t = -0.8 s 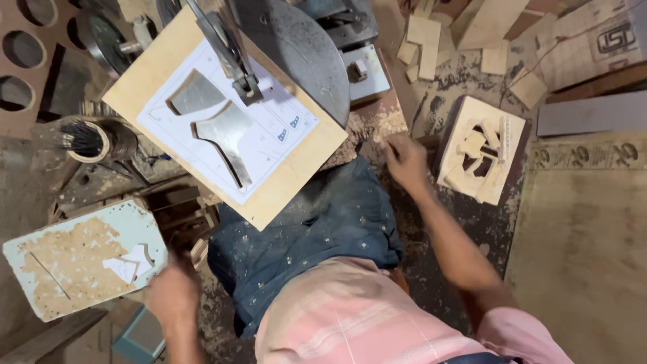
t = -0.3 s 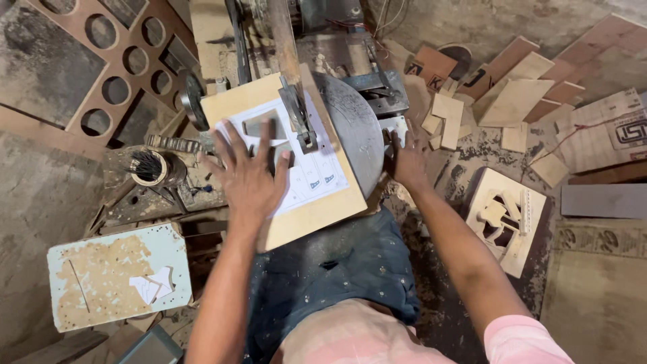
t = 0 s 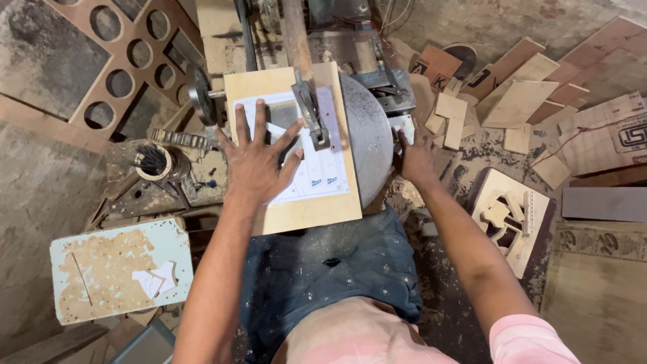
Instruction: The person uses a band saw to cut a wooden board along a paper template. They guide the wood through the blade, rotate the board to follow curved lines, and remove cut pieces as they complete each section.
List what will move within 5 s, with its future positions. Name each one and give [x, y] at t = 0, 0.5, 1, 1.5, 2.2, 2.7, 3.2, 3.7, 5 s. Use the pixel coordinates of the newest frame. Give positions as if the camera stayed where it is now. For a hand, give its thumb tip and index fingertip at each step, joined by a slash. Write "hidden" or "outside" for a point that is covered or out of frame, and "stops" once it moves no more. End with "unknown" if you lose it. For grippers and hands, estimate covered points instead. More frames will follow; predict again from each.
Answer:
wooden board with white paper template: [292, 148] [296, 146] [296, 145] [296, 139] [297, 137] [300, 133] [300, 133] [291, 140] [288, 135]
left hand: [302, 153]/[300, 124] [302, 156]/[298, 123] [304, 155]/[301, 122] [309, 159]/[300, 120] [309, 155]/[298, 118] [309, 153]/[298, 115] [308, 152]/[297, 115] [308, 154]/[294, 115] [306, 145]/[291, 108]
right hand: [392, 156]/[397, 124] [400, 133]/[399, 119] [329, 193]/[343, 152] [329, 194]/[343, 153] [332, 187]/[344, 146] [330, 185]/[342, 144] [332, 182]/[342, 142] [331, 185]/[341, 145] [327, 175]/[338, 136]

